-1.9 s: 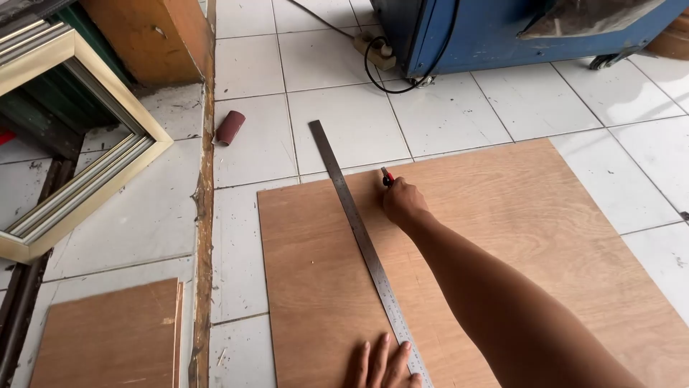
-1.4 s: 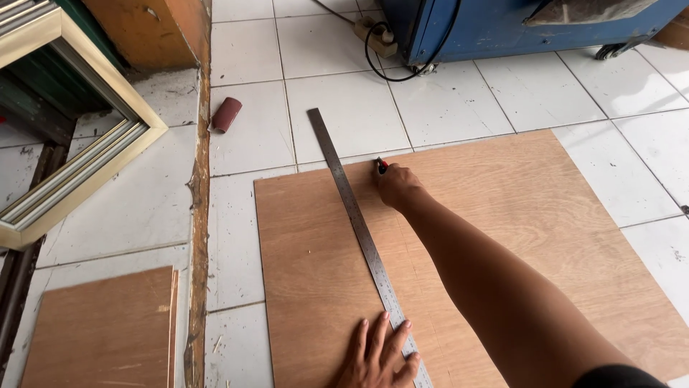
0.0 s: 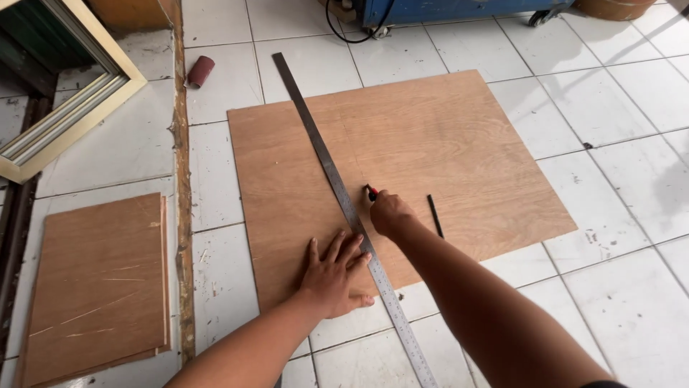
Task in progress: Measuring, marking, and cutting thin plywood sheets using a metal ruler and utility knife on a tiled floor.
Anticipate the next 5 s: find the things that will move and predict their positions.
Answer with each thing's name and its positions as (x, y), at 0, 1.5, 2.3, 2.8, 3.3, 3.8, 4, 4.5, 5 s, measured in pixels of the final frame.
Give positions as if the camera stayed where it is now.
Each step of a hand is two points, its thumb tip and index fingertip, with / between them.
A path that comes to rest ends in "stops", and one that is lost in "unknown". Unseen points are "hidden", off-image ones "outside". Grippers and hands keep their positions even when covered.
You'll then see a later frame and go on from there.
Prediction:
long steel ruler: (357, 228) (351, 232) (326, 181) (331, 189) (342, 220) (351, 241) (351, 246) (390, 208) (393, 216)
red utility knife: (371, 193) (389, 224) (331, 110) (346, 146) (388, 253) (421, 347) (391, 288) (400, 207) (404, 205)
left hand: (374, 301)/(369, 253) (365, 265)/(355, 237) (341, 255)/(334, 191) (339, 237)/(334, 191) (341, 246)/(335, 199) (339, 249)/(325, 203) (332, 249)/(310, 211) (293, 262)/(257, 223) (246, 186)/(243, 201)
right hand: (383, 212)/(385, 207) (387, 233)/(385, 242) (328, 109)/(340, 125) (356, 169)/(338, 146) (392, 272)/(402, 274) (424, 360)/(426, 366) (386, 308)/(399, 302) (397, 222)/(409, 221) (380, 228)/(412, 219)

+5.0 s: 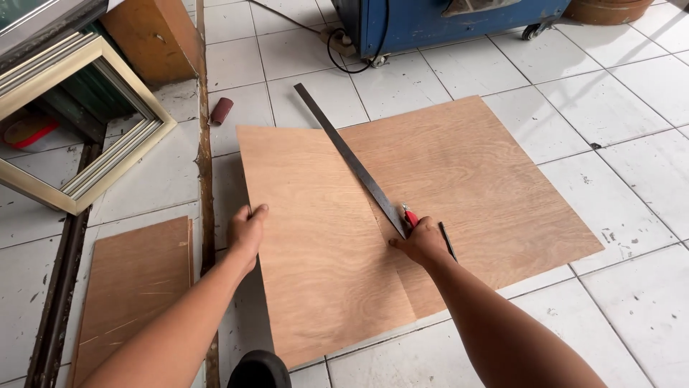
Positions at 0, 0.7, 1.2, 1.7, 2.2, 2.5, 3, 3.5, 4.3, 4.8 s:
long steel ruler: (401, 228) (403, 223) (414, 212) (459, 182) (435, 211) (411, 180) (385, 172) (416, 223) (452, 229) (452, 224)
red utility knife: (410, 218) (414, 218) (417, 203) (485, 176) (487, 194) (474, 258) (430, 233) (569, 277) (457, 238) (450, 231)
black pencil: (447, 240) (447, 240) (447, 240) (447, 240) (447, 240) (447, 240) (425, 216) hidden hidden hidden
large plywood sheet: (468, 194) (468, 194) (468, 194) (468, 194) (468, 194) (468, 194) (472, 195) (546, 230) (558, 238) (558, 238)
narrow rectangular plywood piece: (321, 237) (308, 245) (294, 217) (359, 217) (361, 186) (335, 163) (327, 169) (356, 212) (389, 228) (392, 229)
black slide sandal: (259, 372) (259, 372) (259, 372) (259, 372) (259, 372) (259, 372) (259, 372) (259, 372) (259, 372) (299, 382)
left hand: (264, 209)/(262, 223) (251, 231)/(243, 231) (246, 233)/(247, 242) (344, 260)/(355, 270) (334, 189)/(337, 201) (330, 170)/(337, 183) (311, 181)/(318, 193) (347, 239)/(359, 246) (353, 275)/(359, 258) (326, 346)/(339, 343)
right hand: (389, 241)/(420, 231) (401, 237)/(419, 235) (416, 216)/(420, 213) (484, 184)/(483, 191) (483, 196)/(487, 195) (459, 253)/(465, 254) (423, 246)/(434, 242) (557, 282)/(564, 298) (454, 248)/(458, 217) (447, 243)/(456, 242)

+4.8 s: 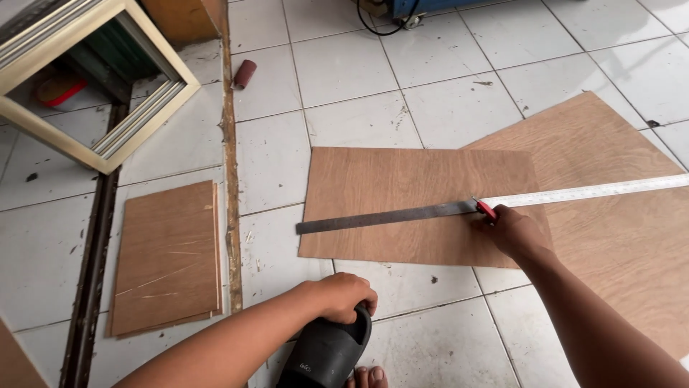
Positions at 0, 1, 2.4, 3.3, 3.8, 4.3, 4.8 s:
long steel ruler: (490, 204) (445, 214) (485, 252) (496, 253) (492, 249) (481, 246) (479, 247)
red utility knife: (487, 210) (433, 213) (420, 256) (405, 309) stops
black pencil: hidden hidden hidden (413, 250) (421, 203) (410, 198) (407, 202)
black slide sandal: (326, 350) (74, 361) stops
left hand: (353, 318)/(366, 316) (312, 244)/(290, 233) (320, 239)/(306, 232) (339, 230)/(307, 227) stops
right hand: (483, 223)/(492, 223) (435, 220)/(437, 212) (421, 267)/(420, 257) (437, 255)/(423, 237) (441, 197)/(417, 214) (402, 212)/(403, 228) (398, 216)/(403, 230)

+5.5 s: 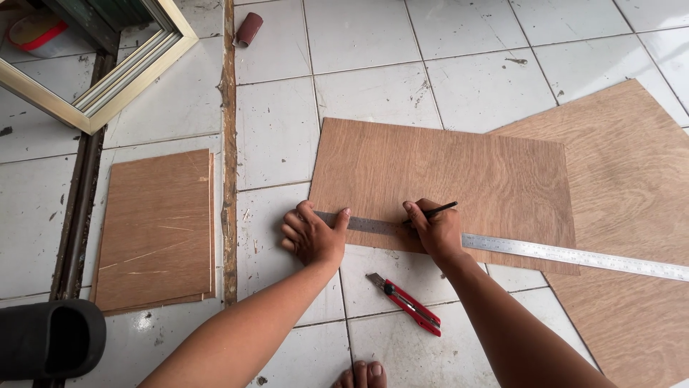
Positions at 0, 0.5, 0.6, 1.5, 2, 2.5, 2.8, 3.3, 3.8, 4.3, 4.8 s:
long steel ruler: (493, 244) (517, 257) (523, 257) (549, 215) (526, 215) (529, 196) (519, 189) (510, 181) (499, 176) stops
black pencil: (433, 211) (489, 238) (486, 236) (495, 205) (481, 208) (474, 207) (468, 205) (473, 199) (476, 192) (435, 174) (430, 173)
narrow rectangular plywood piece: (444, 192) (444, 192) (444, 192) (437, 249) stops
left hand: (346, 213)/(311, 209) (363, 241)/(347, 226) (376, 256)/(365, 236) (400, 260)/(392, 218) (331, 192)/(304, 186) (331, 179)/(309, 180) (336, 176)/(309, 179) stops
right hand: (405, 204)/(409, 220) (471, 250)/(468, 232) (471, 249)/(467, 235) (479, 208)/(472, 190) (464, 212)/(458, 197) (456, 211)/(458, 196) (453, 210)/(454, 196) (449, 205)/(457, 190) (460, 172)/(449, 165) (409, 168)/(412, 182) (406, 166)/(410, 178)

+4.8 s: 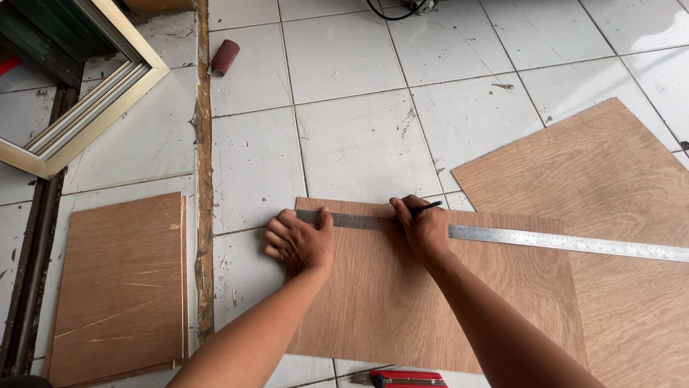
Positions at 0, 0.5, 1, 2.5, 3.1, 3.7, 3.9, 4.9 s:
long steel ruler: (493, 235) (511, 239) (569, 285) (434, 383) (452, 387) (452, 387) (452, 387) (397, 345)
red utility knife: (405, 379) (405, 379) (405, 379) (395, 337) outside (440, 319) (488, 277) (468, 242)
black pencil: (420, 209) (457, 223) (611, 278) (409, 332) (409, 344) (457, 308) (488, 302) (432, 321)
narrow rectangular plywood piece: (434, 286) (434, 286) (433, 305) (414, 281) (415, 273) (433, 287) (443, 286) (429, 262)
left hand: (325, 215)/(294, 218) (325, 214)/(295, 217) (391, 354)/(403, 284) (378, 311)/(378, 314) (334, 318)/(326, 254) (350, 325)/(337, 278) (366, 342)/(360, 281) (383, 328)/(370, 264)
right hand: (394, 202)/(399, 214) (458, 192)/(450, 181) (580, 287)/(584, 277) (383, 308)/(380, 294) (387, 341)/(397, 332) (434, 313)/(446, 285) (463, 316)/(476, 285) (406, 329)/(411, 292)

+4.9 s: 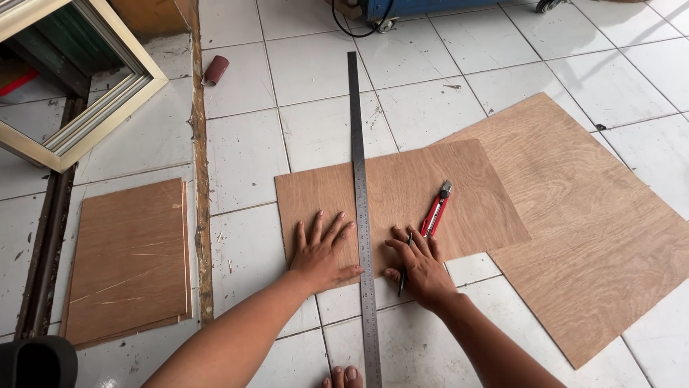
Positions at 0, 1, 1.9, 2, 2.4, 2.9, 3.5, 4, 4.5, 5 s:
long steel ruler: (363, 221) (371, 194) (366, 188) (366, 187) (365, 185) (363, 190) (365, 191) (364, 189) (366, 188) (362, 198)
black pencil: (405, 264) (404, 303) (400, 302) (400, 302) (401, 301) (401, 299) (401, 300) (401, 299) (403, 297) (418, 303)
left hand: (364, 270)/(351, 222) (366, 222)/(353, 181) (365, 221)/(351, 176) (365, 221)/(351, 176) (366, 220)/(351, 176) (366, 227)/(351, 175) (367, 229)/(351, 175) (367, 231)/(352, 174) (368, 231)/(352, 174) (369, 240)/(354, 175)
right hand: (383, 271)/(386, 244) (390, 317)/(384, 283) (385, 324)/(382, 291) (385, 324)/(381, 291) (384, 322)/(380, 289) (387, 316)/(383, 284) (378, 321)/(382, 287) (386, 317)/(382, 285) (389, 317)/(384, 285) (430, 299)/(411, 304)

